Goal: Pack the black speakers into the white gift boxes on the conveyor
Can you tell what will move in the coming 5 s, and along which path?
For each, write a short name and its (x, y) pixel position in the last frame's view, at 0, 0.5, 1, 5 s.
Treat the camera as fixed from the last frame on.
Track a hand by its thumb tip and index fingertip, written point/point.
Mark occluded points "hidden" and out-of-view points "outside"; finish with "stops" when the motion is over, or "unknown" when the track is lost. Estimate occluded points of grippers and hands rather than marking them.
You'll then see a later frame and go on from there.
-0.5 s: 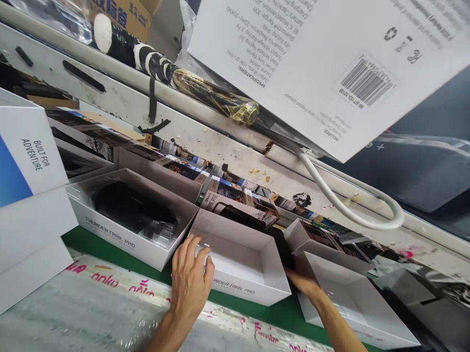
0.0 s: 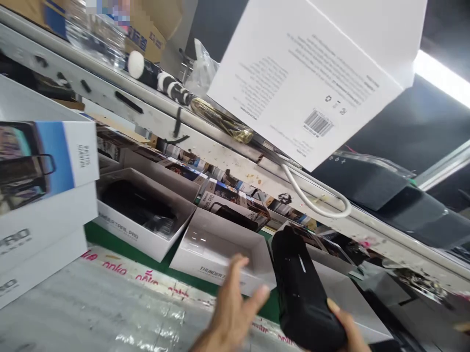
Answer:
white Thunder Trail Pro gift box: (220, 252) (220, 252) (226, 255) (212, 246)
black portable speaker: (303, 288) (265, 295) (245, 247) (221, 239)
left hand: (255, 285)/(247, 261) (241, 323)/(254, 284) (189, 245)/(188, 231) (231, 270)/(238, 243)

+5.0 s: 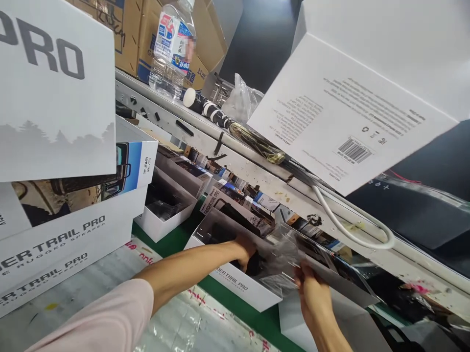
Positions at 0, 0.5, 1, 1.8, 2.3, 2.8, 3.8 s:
white Thunder Trail Pro gift box: (235, 262) (235, 262) (235, 262) (235, 262) (227, 250) (221, 245) (219, 238)
black portable speaker: (239, 249) (237, 238) (241, 234) (239, 238) (229, 246) (213, 234) (213, 234)
clear plastic packing insert: (281, 259) (279, 262) (273, 258) (259, 262) (251, 265) hidden hidden
left hand: (248, 284)/(257, 257) (247, 252)/(258, 227) (244, 246)/(256, 220) (240, 252)/(253, 223) (238, 251)/(240, 236) (192, 225)/(188, 213) (184, 226)/(182, 212)
right hand: (297, 260)/(300, 263) (297, 262)/(299, 270) (285, 248)/(286, 253) unknown

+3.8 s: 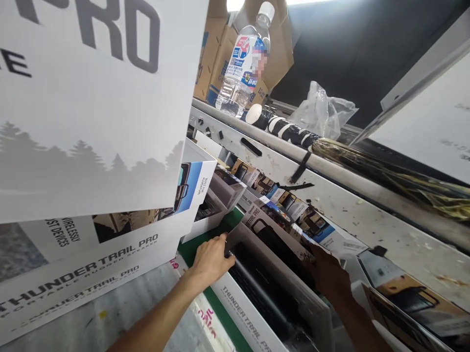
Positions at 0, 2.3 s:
white Thunder Trail Pro gift box: (272, 284) (227, 253)

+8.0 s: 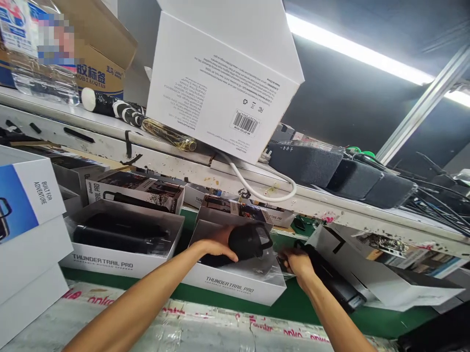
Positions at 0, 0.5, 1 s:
black portable speaker: (239, 244) (235, 256) (226, 258)
clear plastic packing insert: (276, 260) (263, 264) (259, 267)
left hand: (237, 263)/(242, 231) (229, 275)/(242, 242) (237, 287)/(233, 256)
right hand: (279, 248)/(281, 254) (256, 258)/(261, 245) (258, 233)/(259, 218)

